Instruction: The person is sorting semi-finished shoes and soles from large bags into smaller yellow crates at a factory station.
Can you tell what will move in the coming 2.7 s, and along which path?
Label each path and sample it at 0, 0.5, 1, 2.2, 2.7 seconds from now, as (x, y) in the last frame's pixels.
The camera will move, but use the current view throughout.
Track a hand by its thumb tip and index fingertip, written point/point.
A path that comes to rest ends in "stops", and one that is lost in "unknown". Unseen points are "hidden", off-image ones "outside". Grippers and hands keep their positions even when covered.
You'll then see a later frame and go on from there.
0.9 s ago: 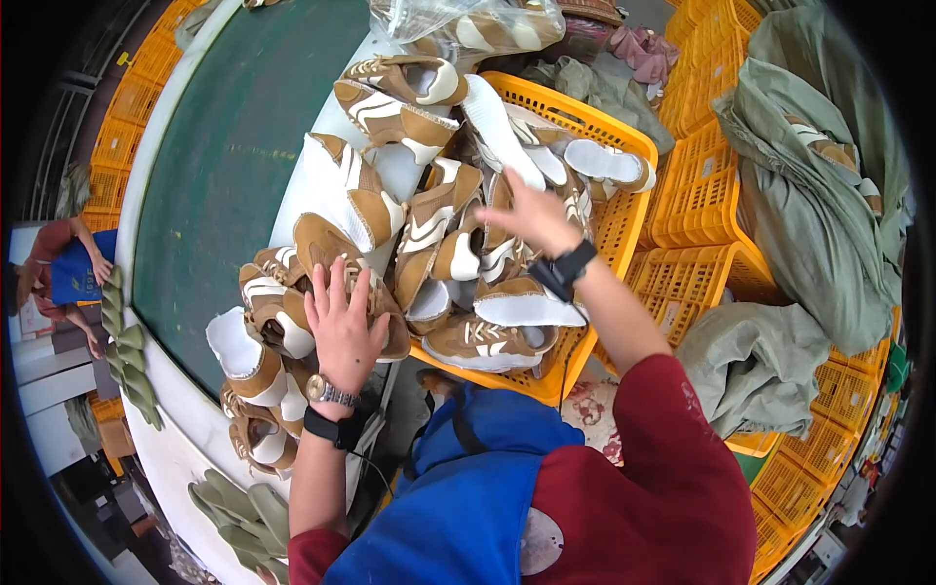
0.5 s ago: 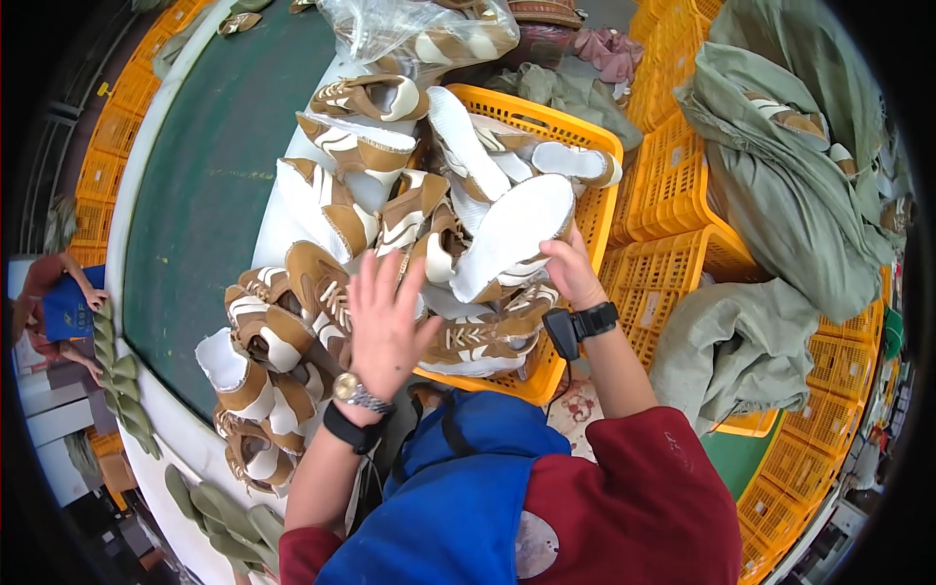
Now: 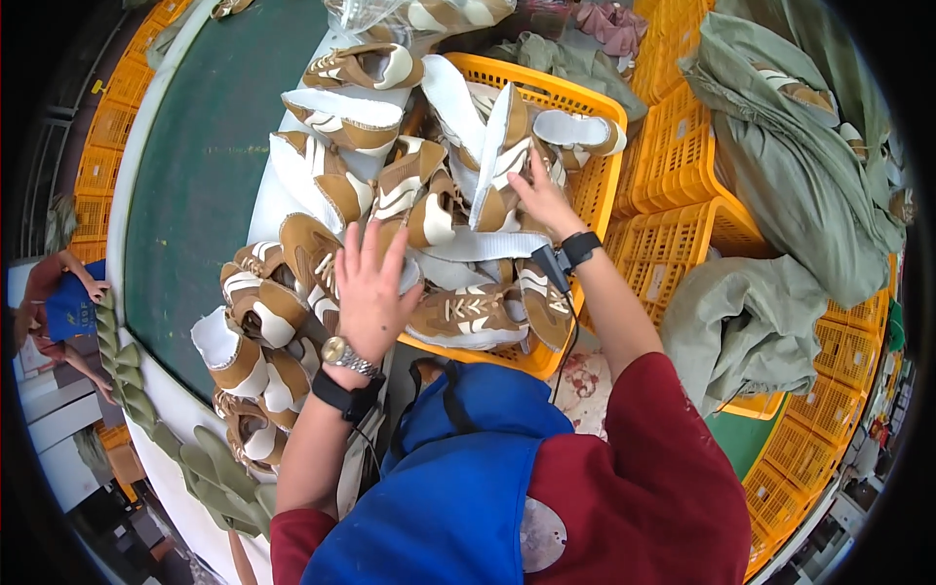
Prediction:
brown sneaker upper with white laces: (314, 263) (314, 269) (366, 269) stops
brown sneaker upper with white fabric sole: (502, 158) (546, 189) stops
brown sneaker upper with white stripes: (467, 317) (459, 318) (476, 248) (477, 263) (477, 263)
left hand: (411, 287)/(402, 230) (394, 317)/(385, 275) (389, 326)/(382, 291) (417, 356)/(412, 320) (426, 345)/(424, 309)
right hand: (510, 176)/(531, 150) (497, 324)/(487, 291) (492, 287)/(506, 241) (525, 237)/(540, 216) (580, 168)/(584, 182)

